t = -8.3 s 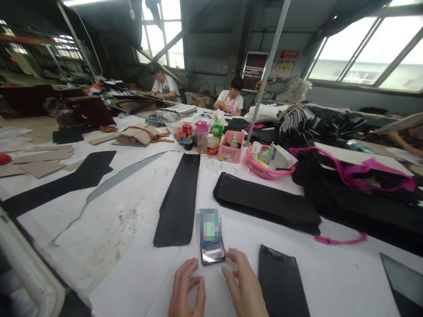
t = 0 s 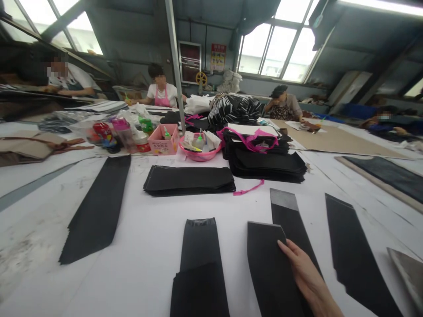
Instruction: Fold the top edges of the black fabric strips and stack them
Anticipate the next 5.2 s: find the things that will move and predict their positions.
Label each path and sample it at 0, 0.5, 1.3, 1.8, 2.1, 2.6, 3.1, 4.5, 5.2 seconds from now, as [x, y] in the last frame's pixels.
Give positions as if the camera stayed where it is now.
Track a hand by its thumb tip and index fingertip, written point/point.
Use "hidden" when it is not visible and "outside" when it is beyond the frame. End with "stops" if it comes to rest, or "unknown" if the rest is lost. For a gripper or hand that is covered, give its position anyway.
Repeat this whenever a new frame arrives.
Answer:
black fabric strip with gray edge: [274, 275] [231, 265] [202, 262] [202, 259] stops
right hand: [279, 242]/[277, 239] [241, 227]/[238, 225] [217, 236]/[216, 241] [217, 227]/[223, 237] [217, 228]/[222, 237] [216, 227]/[220, 236] stops

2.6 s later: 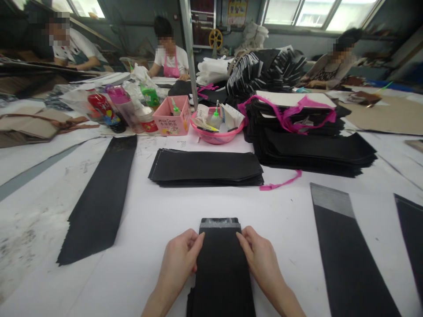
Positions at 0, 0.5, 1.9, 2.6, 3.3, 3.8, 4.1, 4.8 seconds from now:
left hand: [205, 233]/[200, 252] [204, 232]/[199, 249] [205, 232]/[198, 251] [205, 232]/[198, 250] [205, 233]/[199, 250] [203, 233]/[197, 248] [201, 233]/[201, 228] [205, 237]/[212, 231]
right hand: [239, 233]/[245, 245] [238, 233]/[244, 243] [240, 231]/[242, 242] [240, 231]/[242, 242] [240, 231]/[242, 241] [239, 231]/[244, 239] [239, 231]/[244, 237] [232, 224]/[231, 218]

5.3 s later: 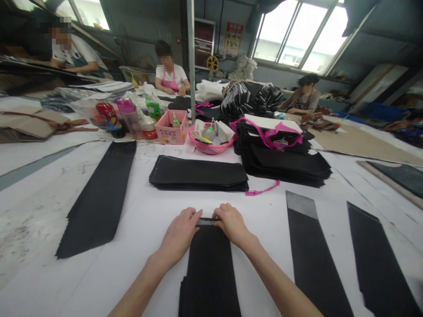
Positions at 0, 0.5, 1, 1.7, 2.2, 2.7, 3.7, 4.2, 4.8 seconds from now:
left hand: [194, 226]/[202, 212] [196, 227]/[204, 221] [195, 228]/[206, 220] [197, 229]/[208, 221] [198, 229]/[210, 221] [194, 229]/[207, 222] [189, 231]/[201, 222] [178, 235]/[194, 225] [176, 236]/[192, 226]
right hand: [215, 221]/[214, 219] [215, 223]/[211, 219] [215, 224]/[210, 222] [216, 226]/[210, 222] [220, 227]/[215, 223] [224, 226]/[218, 223] [226, 225]/[220, 224] [227, 226]/[222, 224] [230, 227]/[223, 224]

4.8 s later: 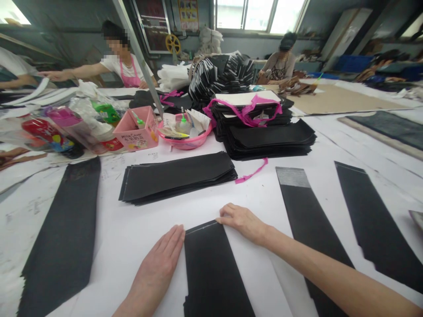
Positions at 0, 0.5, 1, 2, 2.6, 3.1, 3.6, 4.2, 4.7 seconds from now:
black fabric strip with gray edge: [213, 275] [214, 278] [215, 278] [213, 282] [221, 295] [212, 293] [224, 301] [199, 298] [170, 265]
left hand: [167, 252]/[184, 234] [169, 250]/[186, 234] [167, 251]/[184, 233] [191, 237]/[195, 229] [179, 242]/[185, 244] [206, 235]/[196, 243] [192, 238]/[195, 236] [116, 253]/[134, 223] [49, 242]/[62, 212]
right hand: [225, 223]/[217, 222] [212, 230]/[205, 223] [220, 227]/[212, 223] [209, 229]/[208, 227] [221, 225]/[216, 232] [209, 229]/[207, 235] [236, 243]/[226, 228] [230, 280]/[228, 273] [242, 260]/[247, 261]

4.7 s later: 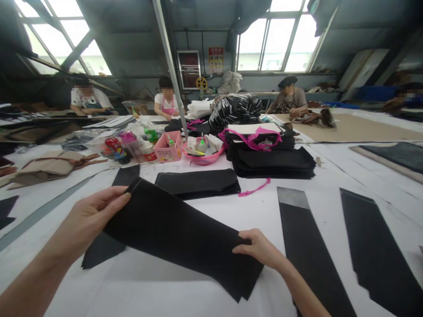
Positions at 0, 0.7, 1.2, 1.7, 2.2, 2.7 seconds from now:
black fabric strip with gray edge: [182, 236] [203, 192] [202, 183] stops
black fabric strip with glossy glued edge: [106, 242] [106, 242] [106, 242] [106, 242] [83, 209] [69, 211]
left hand: [133, 200]/[135, 189] [150, 190]/[150, 184] [162, 180]/[160, 177] [165, 184]/[161, 176] [108, 253]/[111, 230] [93, 257]/[105, 253]
right hand: [232, 250]/[237, 254] [231, 177]/[233, 169] [226, 169]/[225, 162] [202, 198]/[204, 189] [180, 233]/[174, 226] [136, 248]/[117, 241]

